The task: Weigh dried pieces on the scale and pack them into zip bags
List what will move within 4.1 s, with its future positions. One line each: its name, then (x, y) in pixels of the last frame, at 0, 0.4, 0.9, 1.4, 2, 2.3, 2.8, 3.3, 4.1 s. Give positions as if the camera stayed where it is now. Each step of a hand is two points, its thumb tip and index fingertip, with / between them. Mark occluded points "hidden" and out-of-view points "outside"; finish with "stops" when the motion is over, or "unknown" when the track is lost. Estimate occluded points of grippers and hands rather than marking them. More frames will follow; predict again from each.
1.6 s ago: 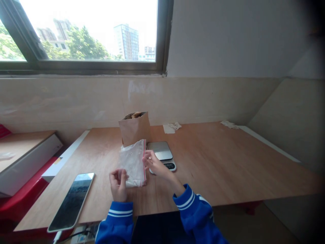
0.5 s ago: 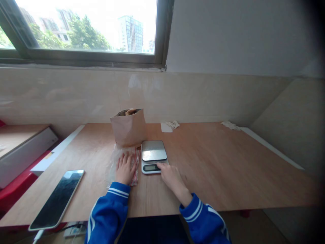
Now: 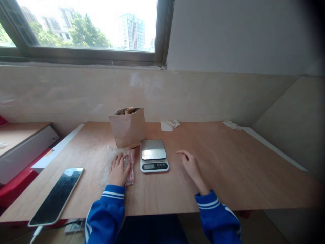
curved orange-brown dried piece: hidden hidden hidden hidden hidden hidden hidden (134, 103) (151, 146)
left hand: (129, 163)/(127, 156) (129, 163)/(125, 155) (118, 157)/(116, 154) (131, 100)/(128, 98) (138, 108)/(133, 109) (139, 116)/(133, 116) (136, 122)/(136, 120) (137, 107)/(136, 104) (152, 140)/(151, 134)

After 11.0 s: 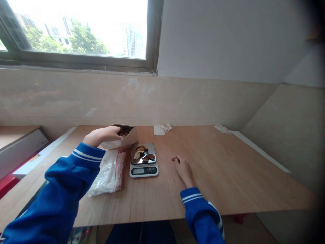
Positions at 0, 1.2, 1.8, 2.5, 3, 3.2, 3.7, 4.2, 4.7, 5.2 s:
pale-centred brown dried piece: (138, 156) (137, 156) (137, 156) (170, 150) stops
tan lobed dried piece: hidden (125, 152) (127, 154) (137, 157) (141, 158) stops
left hand: (124, 138)/(126, 135) (122, 158)/(124, 145) (124, 159)/(128, 148) (137, 161)/(139, 152) (134, 159)/(136, 153) (116, 159)/(119, 154) (115, 171)/(116, 165) (114, 171)/(116, 166) (111, 171)/(113, 164) (109, 171)/(112, 165)
right hand: (177, 159)/(172, 160) (133, 162)/(137, 150) (136, 161)/(139, 152) (168, 152)/(172, 149) (170, 156)/(173, 152) stops

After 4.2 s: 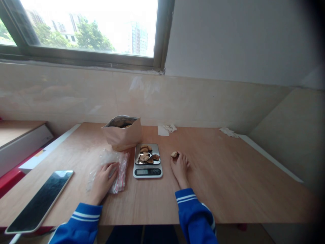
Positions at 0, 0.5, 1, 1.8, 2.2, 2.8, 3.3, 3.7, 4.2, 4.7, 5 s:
dark brown dried piece: (155, 157) (155, 157) (155, 157) (155, 157) (155, 157) (174, 153) (165, 151) (165, 151) (165, 151) (168, 153) (168, 152)
pale-centred brown dried piece: (175, 155) (175, 154) (174, 153) (173, 156) (172, 157) (172, 159) (172, 157) (163, 152) (156, 156) stops
right hand: (174, 158)/(177, 153) (173, 158)/(177, 153) (173, 157)/(177, 153) (171, 158)/(171, 154) (167, 157)/(167, 153) (179, 154)/(181, 155) (172, 160)/(172, 156) (163, 157)/(166, 151) (162, 161)/(155, 159) (165, 161)/(162, 160) (165, 161)/(162, 160)

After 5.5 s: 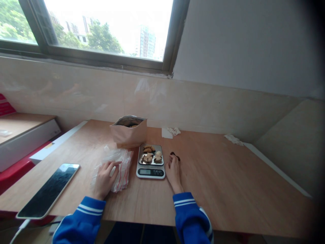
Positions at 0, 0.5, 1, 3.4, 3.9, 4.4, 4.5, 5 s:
dark brown dried piece: (175, 156) (178, 156) (184, 158) stops
pale-centred brown dried piece: (158, 157) (158, 157) (158, 157) (171, 157) stops
left hand: (118, 168)/(121, 164) (117, 166)/(120, 162) (127, 148)/(126, 147) unknown
right hand: (170, 163)/(169, 156) (172, 162)/(173, 155) (165, 159)/(163, 151) (169, 159)/(175, 154) stops

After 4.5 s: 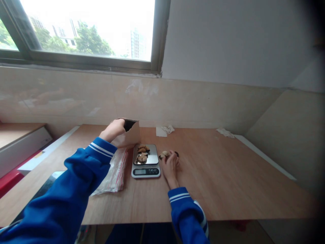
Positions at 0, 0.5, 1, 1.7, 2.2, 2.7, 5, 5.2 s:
cream-coloured dried piece: hidden (125, 123) (151, 145) (154, 157) (151, 159) stops
left hand: (125, 133)/(129, 130) (123, 121)/(125, 120) (149, 141)/(152, 139) (153, 157)/(153, 155) (144, 154)/(146, 153) (133, 153)/(136, 152) unknown
right hand: (166, 157)/(169, 152) (166, 157)/(169, 152) (167, 155)/(168, 152) (156, 161)/(157, 154) (158, 159)/(157, 158) (162, 157)/(159, 157) (162, 157)/(159, 155) (162, 156)/(160, 155)

